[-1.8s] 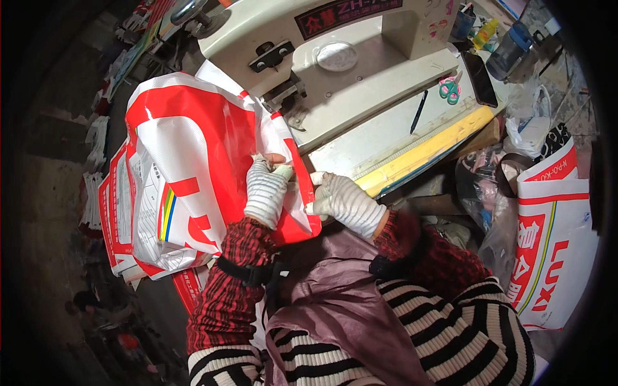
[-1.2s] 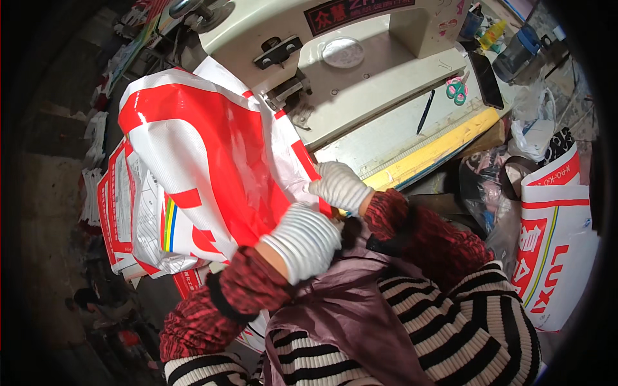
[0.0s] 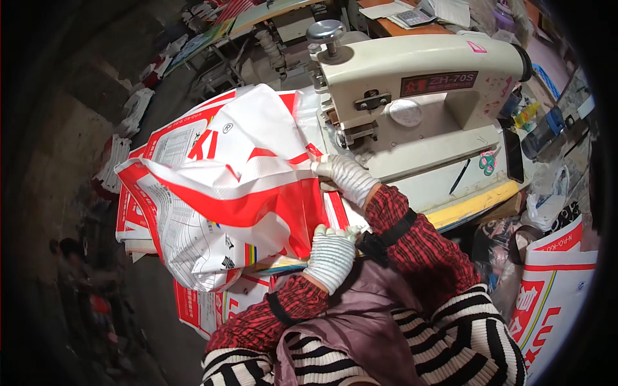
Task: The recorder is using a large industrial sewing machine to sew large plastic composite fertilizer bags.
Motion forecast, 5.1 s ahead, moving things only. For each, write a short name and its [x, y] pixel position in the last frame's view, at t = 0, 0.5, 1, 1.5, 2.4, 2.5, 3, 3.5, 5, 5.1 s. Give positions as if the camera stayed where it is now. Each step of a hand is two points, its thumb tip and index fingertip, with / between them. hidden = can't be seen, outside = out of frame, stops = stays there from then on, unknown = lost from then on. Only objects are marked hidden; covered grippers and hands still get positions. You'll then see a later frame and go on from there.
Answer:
red and white LUXI fertilizer bag: [227, 193] [238, 240] [213, 215] [191, 254] [192, 277] [192, 299] [226, 315] [216, 306] [232, 358] [232, 358]
red and white LUXI fertilizer bag: [183, 150] [183, 150] [183, 150] [183, 150] [183, 150] [183, 150] [183, 150] [183, 150] [206, 198] [204, 199]
left hand: [348, 241]/[346, 235] [270, 292]/[256, 256] [67, 179]/[69, 177] [101, 286]/[96, 283] [271, 354]/[271, 353] [248, 370]/[250, 372] [279, 384]/[276, 384] [202, 300]/[198, 299] [186, 281]/[184, 278] [166, 280]/[165, 277]
right hand: [315, 168]/[315, 173] [343, 200]/[342, 198] [409, 158]/[408, 149] [293, 353]/[281, 346] [288, 194]/[281, 195] [270, 259]/[269, 254] [277, 275]/[279, 274] [279, 286]/[277, 277] [290, 195]/[290, 189] [302, 184]/[304, 177]

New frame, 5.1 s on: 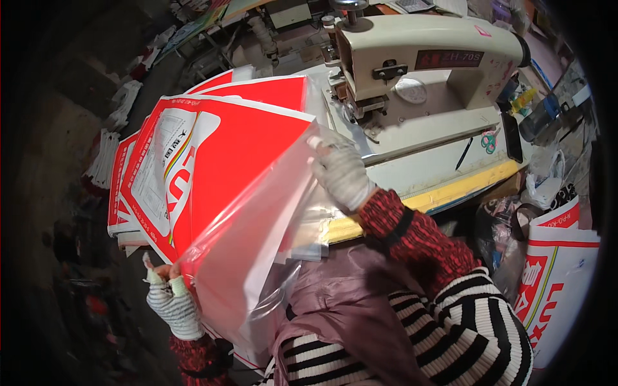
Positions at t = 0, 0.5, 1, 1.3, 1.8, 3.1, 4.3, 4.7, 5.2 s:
red and white LUXI fertilizer bag: [208, 179] [205, 172] [186, 187] [190, 209] [181, 224] [220, 157] [246, 160] stops
left hand: [170, 267]/[169, 263] [138, 271]/[143, 272] [135, 321]/[117, 309] [215, 261]/[219, 260] [151, 340]/[143, 325] [286, 54]/[300, 60] [291, 249]/[290, 241] [335, 253]/[337, 244] [383, 282]/[377, 278]
right hand: [315, 157]/[317, 150] [293, 184]/[285, 179] [275, 134]/[270, 135] [302, 185]/[300, 182] [331, 213]/[319, 208] [364, 251]/[356, 251] [362, 179]/[354, 152] [359, 177]/[360, 152] [354, 182]/[353, 179]

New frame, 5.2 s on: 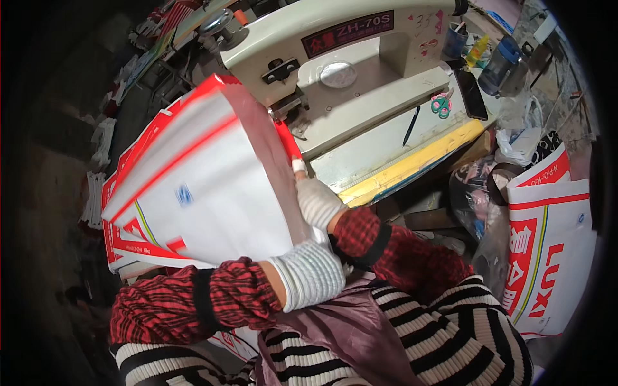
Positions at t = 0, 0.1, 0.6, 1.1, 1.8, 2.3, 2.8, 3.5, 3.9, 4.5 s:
red and white LUXI fertilizer bag: [203, 183] [211, 181] [200, 144] [198, 173] [204, 154] [209, 131] [215, 172] [210, 171] [220, 166] [189, 162]
left hand: [330, 279]/[326, 275] [300, 285]/[294, 284] [240, 186]/[241, 182] [311, 266]/[307, 260] [300, 249]/[298, 237] [265, 182]/[269, 180] [285, 187]/[287, 192] [297, 177]/[294, 175] [333, 206]/[315, 192] [305, 194]/[303, 191]
right hand: [298, 182]/[299, 179] [306, 187]/[306, 182] [301, 164]/[301, 154] [296, 185]/[301, 160] [304, 160]/[307, 155] [312, 190]/[314, 179] [303, 186]/[309, 161] [312, 218]/[308, 214] [314, 179]/[310, 182] [296, 172]/[305, 181]

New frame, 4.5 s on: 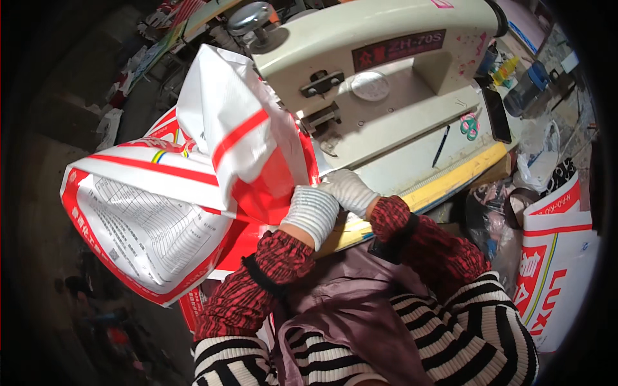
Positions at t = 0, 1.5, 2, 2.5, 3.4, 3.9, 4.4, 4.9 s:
red and white LUXI fertilizer bag: [198, 183] [85, 304] [156, 310] [182, 342] [183, 349] stops
red and white LUXI fertilizer bag: [169, 130] [169, 130] [169, 130] [169, 130] [169, 130] [170, 197] [154, 205] [142, 264]
left hand: [321, 212]/[319, 208] [94, 294]/[94, 286] [196, 336]/[200, 327] [274, 384]/outside [191, 296]/[183, 294] [267, 183]/[266, 187] [213, 207]/[211, 205] [209, 292]/[208, 291]
right hand: [312, 187]/[319, 196] [291, 202]/[293, 195] [293, 197]/[296, 190] [253, 298]/[267, 302] [282, 292]/[282, 286] [292, 207]/[291, 210] [268, 196]/[275, 191] [239, 261]/[240, 258]

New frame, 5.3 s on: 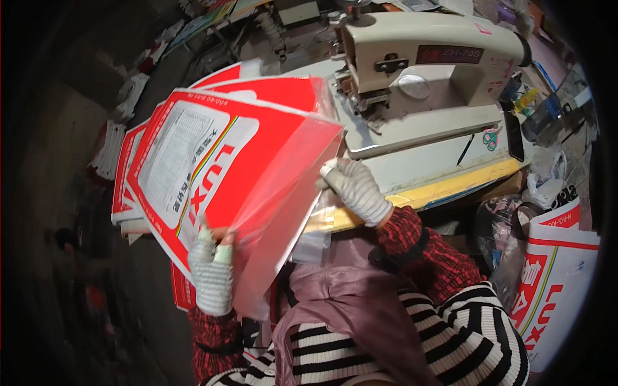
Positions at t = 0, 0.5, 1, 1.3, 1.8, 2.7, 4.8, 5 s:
red and white LUXI fertilizer bag: [217, 174] [222, 185] [223, 184] [226, 177] [226, 183] [220, 185] [210, 153] [226, 149]
left hand: [229, 235]/[228, 235] [285, 241]/[286, 236] [288, 237]/[289, 232] [204, 202]/[212, 205] [240, 255]/[234, 252] [192, 291]/[192, 287] [218, 48]/[220, 52] [284, 63]/[279, 62]
right hand: [324, 171]/[320, 177] [293, 234]/[294, 236] [299, 242]/[302, 241] [323, 236]/[326, 234] [315, 194]/[311, 186] [343, 141]/[346, 131] [361, 258]/[344, 249] [373, 252]/[354, 243]

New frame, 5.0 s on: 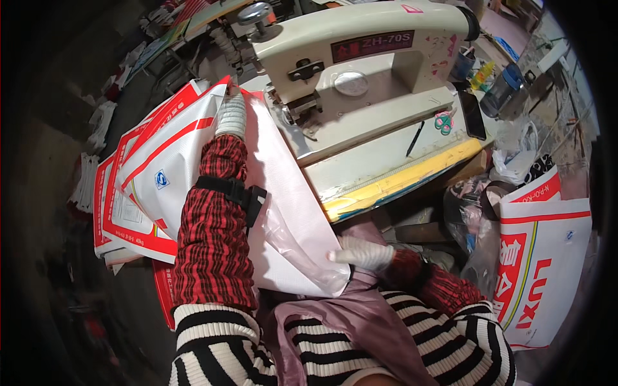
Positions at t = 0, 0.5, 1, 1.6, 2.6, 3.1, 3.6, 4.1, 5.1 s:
red and white LUXI fertilizer bag: [188, 169] [208, 190] [235, 139] [228, 180] [228, 167] [222, 154] [220, 159] [221, 149] [227, 175]
left hand: [230, 81]/[227, 80] [287, 138]/[284, 135] [242, 176]/[245, 173] [308, 263]/[315, 246] [335, 256]/[330, 252] [324, 249]/[321, 245] [337, 250]/[338, 240] [309, 256]/[310, 251] [300, 225]/[298, 194]
right hand: [326, 256]/[310, 248] [376, 262]/[372, 236] [321, 174]/[318, 166] [319, 176]/[316, 163] [303, 172]/[308, 159] [308, 160]/[312, 141] [311, 164]/[314, 161] [322, 183]/[323, 181] [326, 243]/[318, 233]

